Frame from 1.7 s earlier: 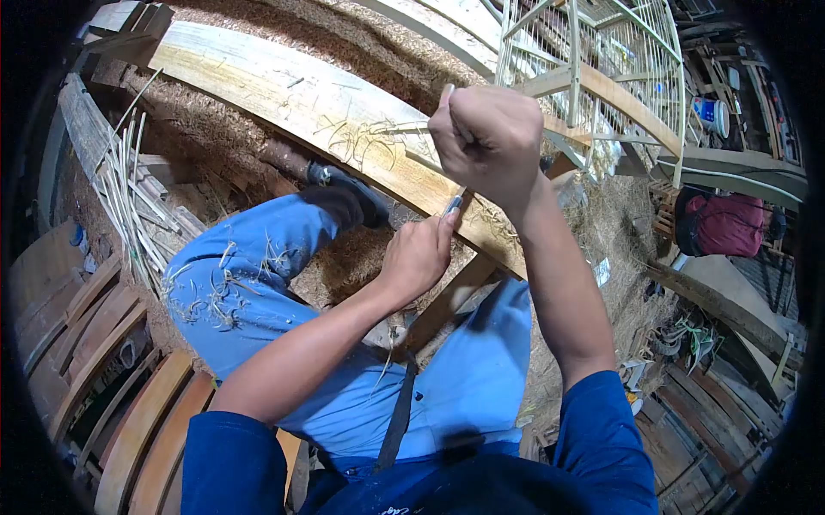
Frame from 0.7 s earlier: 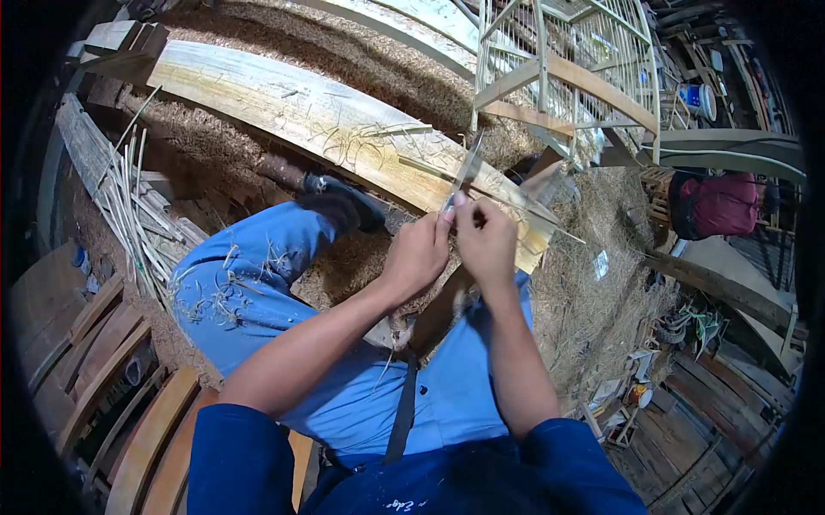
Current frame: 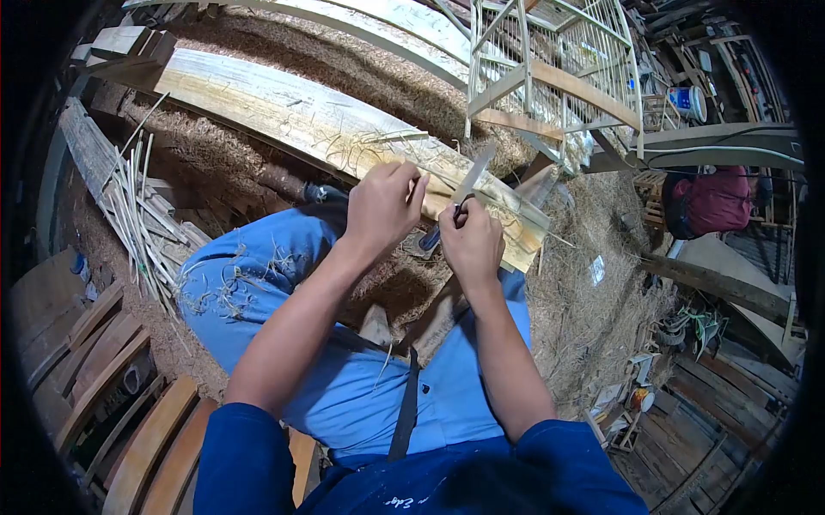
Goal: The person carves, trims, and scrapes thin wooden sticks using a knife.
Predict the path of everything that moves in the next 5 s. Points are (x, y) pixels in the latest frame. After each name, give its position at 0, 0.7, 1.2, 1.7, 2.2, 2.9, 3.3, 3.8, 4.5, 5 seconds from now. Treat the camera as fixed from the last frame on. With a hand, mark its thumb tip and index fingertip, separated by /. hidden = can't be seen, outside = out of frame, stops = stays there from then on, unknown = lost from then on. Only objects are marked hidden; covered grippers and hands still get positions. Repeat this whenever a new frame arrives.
long thin bamboo stick: (490, 206) (497, 182) (496, 180) (485, 174) (483, 168) (485, 168) (485, 171) (492, 171) (484, 173) (482, 166)
right hand: (448, 208)/(459, 217) (458, 211)/(462, 198) (453, 215)/(461, 179) (461, 214)/(473, 189) (466, 220)/(465, 194) (465, 220)/(462, 195) (464, 226)/(461, 193) (457, 227)/(457, 195) (463, 230)/(462, 194) (465, 224)/(464, 191)

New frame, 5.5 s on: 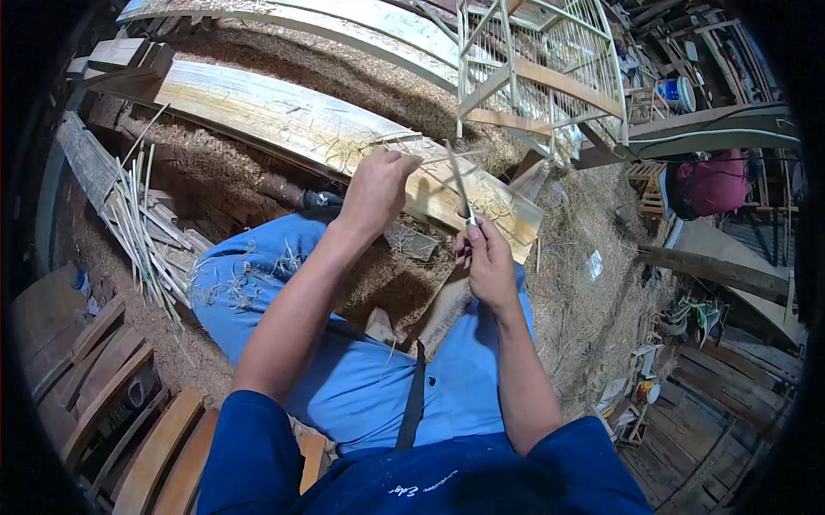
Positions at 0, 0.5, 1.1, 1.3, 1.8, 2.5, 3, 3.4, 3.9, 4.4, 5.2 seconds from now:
knife with dark handle: (463, 197) (537, 193) (536, 192) (537, 189) (529, 190) (523, 183) (527, 186) (520, 188) (516, 192) (518, 190) (527, 200)
long thin bamboo stick: (449, 157) (528, 168) (532, 194) (537, 190) (542, 185) (550, 178) (557, 198) (548, 185) (539, 183) (573, 212) (560, 193)
left hand: (410, 172)/(416, 162) (434, 178)/(442, 166) (437, 189)/(445, 184) (440, 187)/(443, 181) (438, 191)/(437, 186) (440, 186)/(442, 184) (439, 185)/(439, 183) (447, 188)/(446, 187) (449, 189)/(448, 191) (440, 187)/(438, 181) (417, 162)/(416, 155)
right hand: (466, 227)/(458, 220) (528, 164)/(510, 178) (519, 168)/(494, 174) (515, 166)/(492, 173) (502, 172)/(477, 181) (488, 171)/(474, 176) (475, 178)/(472, 179) (481, 180)/(474, 183) (483, 177)/(476, 180) (474, 181)/(470, 180) (506, 182)/(494, 182)

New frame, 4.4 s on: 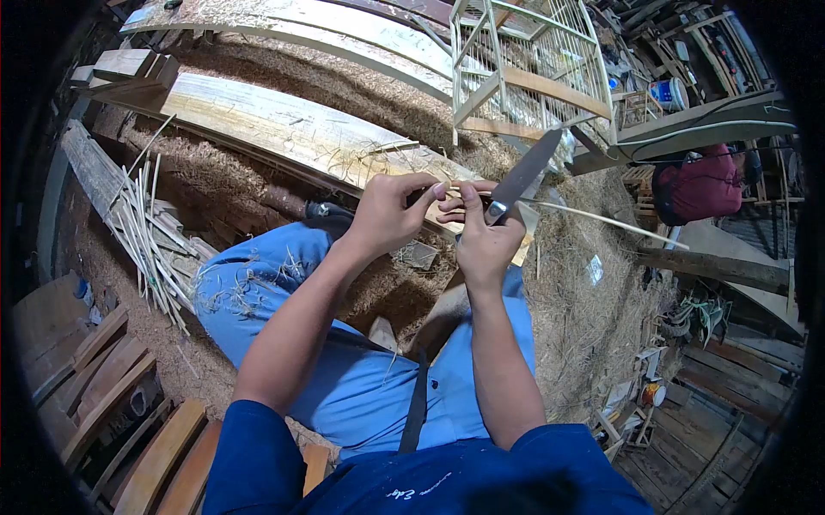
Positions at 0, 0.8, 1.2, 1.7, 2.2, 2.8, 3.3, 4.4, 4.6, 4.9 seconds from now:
knife with dark handle: (511, 191) (519, 200) (498, 199) (489, 200) (489, 205) (510, 205) (523, 207) (386, 297) (353, 313) (348, 312)
long thin bamboo stick: (565, 209) (551, 191) (456, 198) (443, 188) (422, 168) (418, 179) (457, 220) (378, 254) (350, 271) (344, 280)
left hand: (437, 190)/(435, 185) (415, 168)/(413, 162) (387, 157)/(385, 152) (378, 143)/(373, 141) (368, 123)/(376, 127) (331, 132)/(314, 118) (399, 227)/(395, 227) (365, 325)/(376, 324) (342, 336)/(354, 337) (340, 337)/(351, 341)
right hand: (469, 183)/(465, 183) (499, 184)/(488, 184) (467, 209)/(468, 200) (481, 219)/(493, 216) (477, 221)/(484, 218) (491, 210)/(489, 209) (497, 213)/(498, 205) (404, 319)/(394, 298) (374, 326)/(359, 312) (369, 325)/(355, 311)

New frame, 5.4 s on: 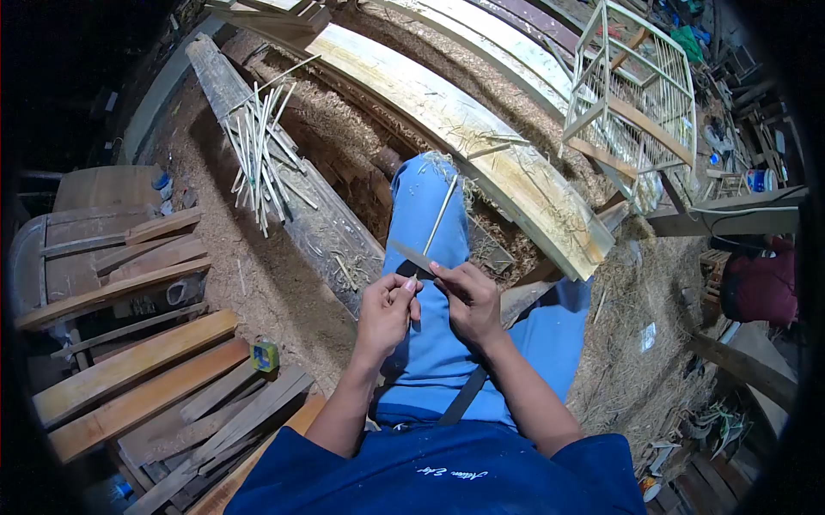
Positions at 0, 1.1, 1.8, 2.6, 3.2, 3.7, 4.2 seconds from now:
knife with dark handle: (431, 267) (432, 249) (494, 247) (439, 260) (434, 253) (445, 249) (439, 260)
long thin bamboo stick: (436, 228) (415, 279) (424, 258) (443, 221) (420, 276) (427, 230) (433, 222)
left hand: (411, 278)/(420, 286) (398, 337)/(407, 343) (406, 312)/(418, 320) (420, 273)/(428, 282) (399, 332)/(411, 340) (406, 284)/(418, 288) (413, 277)/(423, 274)
right hand: (440, 283)/(433, 265) (439, 268)/(433, 248) (499, 249)/(492, 228) (447, 285)/(438, 257) (453, 279)/(437, 249) (454, 269)/(446, 244) (448, 280)/(438, 254)

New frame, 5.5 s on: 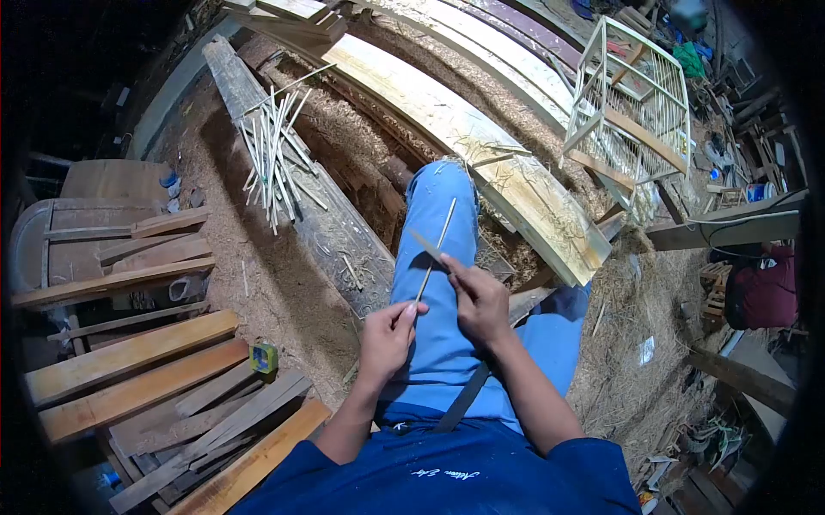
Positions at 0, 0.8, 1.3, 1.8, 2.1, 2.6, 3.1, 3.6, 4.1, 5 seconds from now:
knife with dark handle: (443, 260) (450, 244) (446, 257) (448, 255) (474, 230) (464, 264) (455, 262) (447, 255) (449, 245) (458, 266)
long thin bamboo stick: (434, 252) (430, 274) (446, 229) (440, 240) (443, 291) (458, 230) (454, 235) (431, 269) (429, 270) (442, 268)
left hand: (413, 306)/(426, 310) (407, 328)/(419, 332) (422, 276)/(433, 282) (417, 289)/(429, 293) (409, 341)/(419, 345) (430, 280)/(436, 276) (428, 283)/(434, 282) (405, 325)/(415, 323) (405, 324)/(415, 322) (429, 302)/(439, 305)
right hand: (455, 282)/(447, 256) (463, 268)/(455, 243) (454, 276)/(446, 252) (460, 276)/(449, 249) (477, 253)/(476, 228) (469, 278)/(464, 253) (457, 284)/(455, 258) (451, 276)/(450, 251) (454, 263)/(454, 237) (469, 292)/(458, 264)

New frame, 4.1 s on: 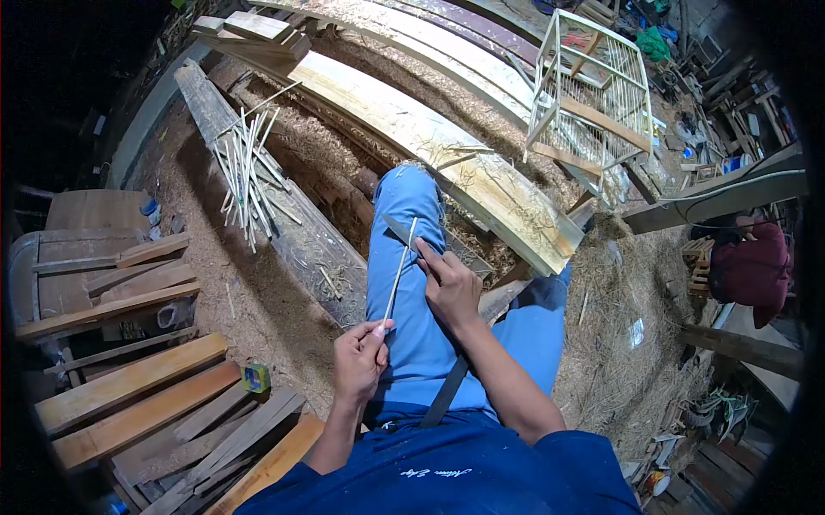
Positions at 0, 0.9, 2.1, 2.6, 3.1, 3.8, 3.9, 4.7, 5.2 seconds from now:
knife with dark handle: (418, 246) (427, 265) (432, 262) (432, 243) (437, 262) (432, 264) (431, 263) (448, 250) (437, 247)
long thin bamboo stick: (400, 272) (412, 268) (409, 274) (405, 283) (411, 274) (410, 273) (409, 272) (413, 265) (417, 257)
left hand: (382, 326)/(391, 323) (402, 302)/(413, 305) (402, 307)/(409, 306) (399, 306)/(407, 305) (402, 305)/(412, 308) (403, 302)/(414, 309) (401, 301)/(413, 306) (407, 295)/(416, 295) (407, 287)/(415, 289)
right hand: (424, 263)/(421, 238) (441, 289)/(427, 264) (441, 281)/(433, 256) (441, 262)/(434, 240) (445, 282)/(438, 259) (433, 275)/(435, 261) (431, 272)/(433, 259) (446, 255)/(449, 249) (430, 250)/(438, 249)

